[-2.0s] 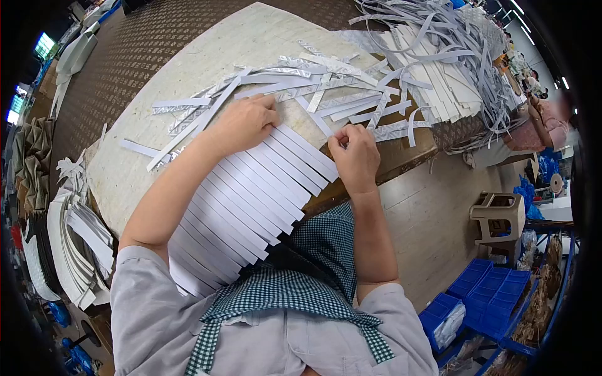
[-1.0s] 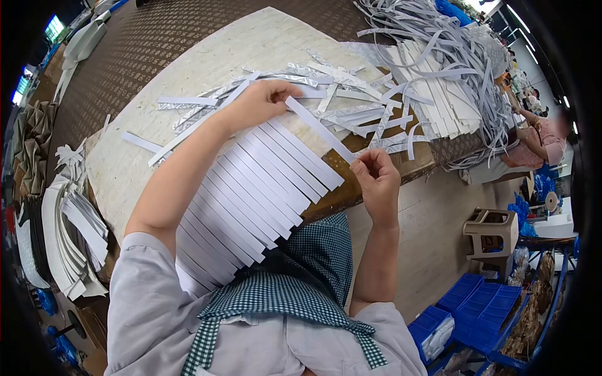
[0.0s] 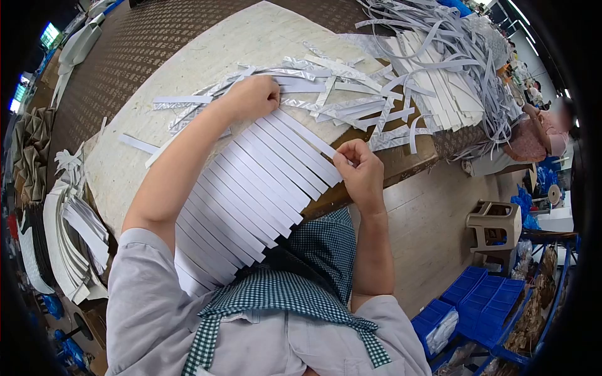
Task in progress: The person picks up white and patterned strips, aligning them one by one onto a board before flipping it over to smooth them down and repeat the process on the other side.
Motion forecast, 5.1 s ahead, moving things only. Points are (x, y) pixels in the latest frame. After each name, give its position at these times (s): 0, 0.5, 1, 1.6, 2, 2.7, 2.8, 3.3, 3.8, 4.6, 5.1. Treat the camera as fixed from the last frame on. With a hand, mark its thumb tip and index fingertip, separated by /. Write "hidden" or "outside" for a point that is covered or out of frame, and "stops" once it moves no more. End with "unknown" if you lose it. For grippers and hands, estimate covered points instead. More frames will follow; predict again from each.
large off-white board: (214, 114) (214, 114) (214, 114) (214, 114) (214, 114) (214, 114) (214, 114) (214, 114) (214, 114) (196, 147) (202, 138)
pale lavender strip: hidden hidden (329, 109) (316, 116) (310, 125) (315, 132) stops
left hand: (270, 103)/(271, 103) (275, 115)/(280, 114) (282, 97)/(283, 97) (282, 91)/(285, 89) (277, 98)/(274, 99) (288, 109)/(293, 108) (286, 114)/(293, 112) (301, 141)/(307, 112) (274, 175)/(290, 140) (122, 253)/(117, 248) (114, 238)/(85, 236)
right hand: (337, 155)/(340, 154) (336, 156)/(339, 156) (358, 123)/(360, 120) (349, 138)/(353, 140) (345, 141)/(346, 143) (342, 149)/(344, 147) (341, 150)/(343, 148) (328, 139)/(339, 116) (337, 139)/(347, 121) (352, 134)/(359, 116) (352, 133)/(358, 120)

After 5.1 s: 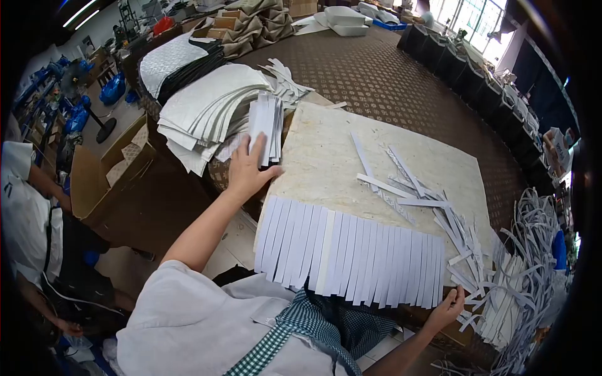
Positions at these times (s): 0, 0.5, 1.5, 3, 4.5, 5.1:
large off-white board: (376, 197) (379, 200) (374, 193) (390, 178) stops
stack of white strips: (265, 127) (226, 69) (217, 80) stops
pale lavender strip: hidden hidden hidden hidden (456, 241) (427, 249)
left hand: (277, 169)/(261, 135) (215, 100)/(209, 80) (289, 159)/(292, 142) (405, 241)/(414, 229) (438, 220)/(455, 201) (427, 216)/(423, 220)
right hand: (456, 290)/(461, 286) (453, 290)/(455, 288) (451, 290)/(453, 288) (431, 275)/(441, 268) (457, 272)/(467, 263) (425, 282)/(428, 276)

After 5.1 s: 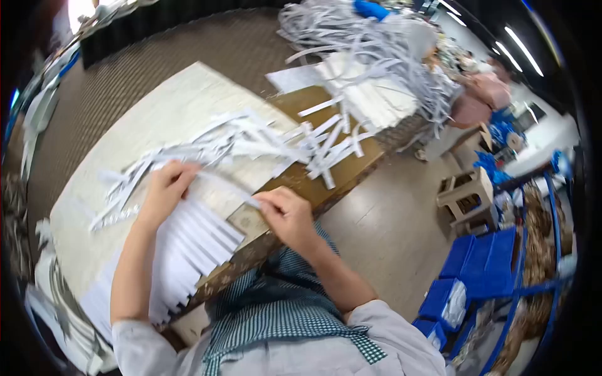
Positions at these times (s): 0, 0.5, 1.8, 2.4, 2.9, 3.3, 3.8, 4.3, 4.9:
pale lavender strip: (228, 186) (220, 202) (217, 210) (214, 208) (217, 207) (215, 206) (216, 206) (218, 213) (214, 209)
left hand: (192, 170)/(197, 175) (186, 176)/(185, 177) (186, 177)/(188, 172) (192, 182)/(191, 173) (186, 178)/(187, 176) (185, 178)/(185, 177) (184, 177)/(184, 176) (187, 211)/(201, 196) (192, 172)/(191, 168)
right hand: (264, 204)/(260, 197) (246, 222)/(245, 218) (237, 229)/(237, 223) (236, 229)/(237, 222) (237, 229)/(231, 215) (238, 229)/(226, 214) (237, 230)/(224, 214) (229, 226)/(221, 214) (232, 233)/(226, 221)

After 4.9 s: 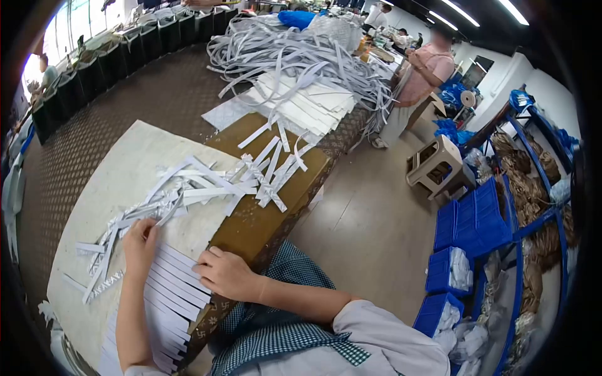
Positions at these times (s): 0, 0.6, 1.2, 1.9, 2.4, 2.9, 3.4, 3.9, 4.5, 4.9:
white strip: (170, 212) (161, 223) (164, 214) (167, 240) (181, 246) (181, 248) (182, 252) stops
left hand: (154, 230)/(152, 227) (142, 230)/(143, 224) (139, 230)/(140, 226) (127, 230)/(128, 226) (146, 232)/(145, 234) (152, 229)/(151, 228) (152, 228)/(152, 227) (148, 219)/(147, 215) (138, 204)/(136, 202) (138, 221)/(137, 216)
right hand: (202, 278)/(194, 268) (175, 220)/(174, 216) (187, 197)/(187, 196) (203, 229)/(179, 204) (216, 256)/(214, 248) (211, 258)/(211, 256) (209, 263)/(210, 260) (200, 233)/(198, 227) (176, 206)/(177, 202) (172, 208)/(172, 204)

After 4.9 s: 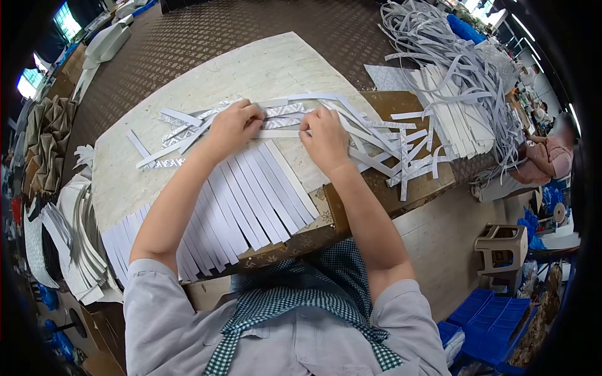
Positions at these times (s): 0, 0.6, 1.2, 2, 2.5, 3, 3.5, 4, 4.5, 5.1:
white strip: (278, 134) (290, 97) (302, 167) (298, 175) (304, 183) stops
white strip with patterned back: (362, 158) (362, 158) (362, 158) (362, 158) (362, 158) (352, 150) (321, 162) (311, 160) (307, 164) (310, 173)
left hand: (258, 122)/(259, 117) (252, 102)/(253, 99) (281, 139)/(279, 136) (279, 141)/(278, 137) (290, 153)/(290, 150) (288, 150)/(286, 147) (285, 128)/(287, 125) (288, 131)/(290, 130) (284, 135)/(281, 132) (291, 140)/(294, 138)
right hand: (303, 131)/(305, 128) (329, 99)/(334, 94) (328, 190)/(332, 187) (315, 200)/(319, 196) (316, 201)/(318, 197) (379, 170)/(381, 165) (335, 186)/(338, 181) (330, 185)/(334, 181) (321, 186)/(325, 181) (321, 191)/(325, 188)

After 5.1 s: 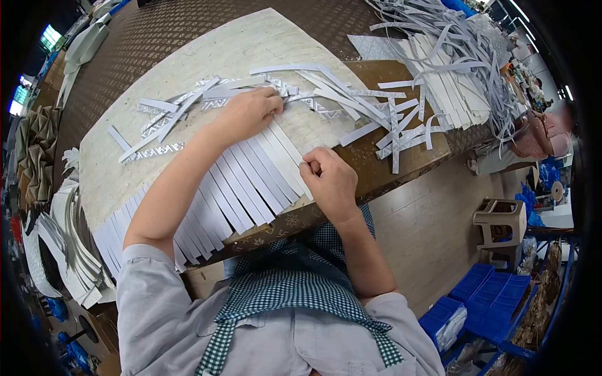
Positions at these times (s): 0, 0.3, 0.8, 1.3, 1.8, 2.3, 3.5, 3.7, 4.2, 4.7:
large off-white board: (206, 119) (206, 119) (206, 119) (188, 141) (187, 155) (199, 148) (217, 137) stops
white strip with patterned back: (290, 148) (292, 151) (306, 157) stops
pale lavender strip: hidden hidden hidden hidden hidden hidden (269, 119) (269, 119) (301, 90) (313, 80)
left hand: (270, 115)/(273, 113) (267, 131)/(273, 128) (266, 179)/(260, 137) (142, 230)/(118, 217) (175, 260)/(148, 242) (263, 213)/(240, 164) (281, 136)/(279, 132) (270, 103)/(275, 97) (285, 105)/(285, 101) (279, 90)/(279, 89)
right hand: (305, 166)/(308, 163) (307, 166)/(309, 162) (302, 176)/(313, 148) (309, 172)/(317, 142) (338, 162)/(338, 147) (370, 155)/(364, 146) (368, 151)/(366, 149) (364, 152)/(361, 151) (326, 111)/(324, 103) (336, 78)/(335, 73)

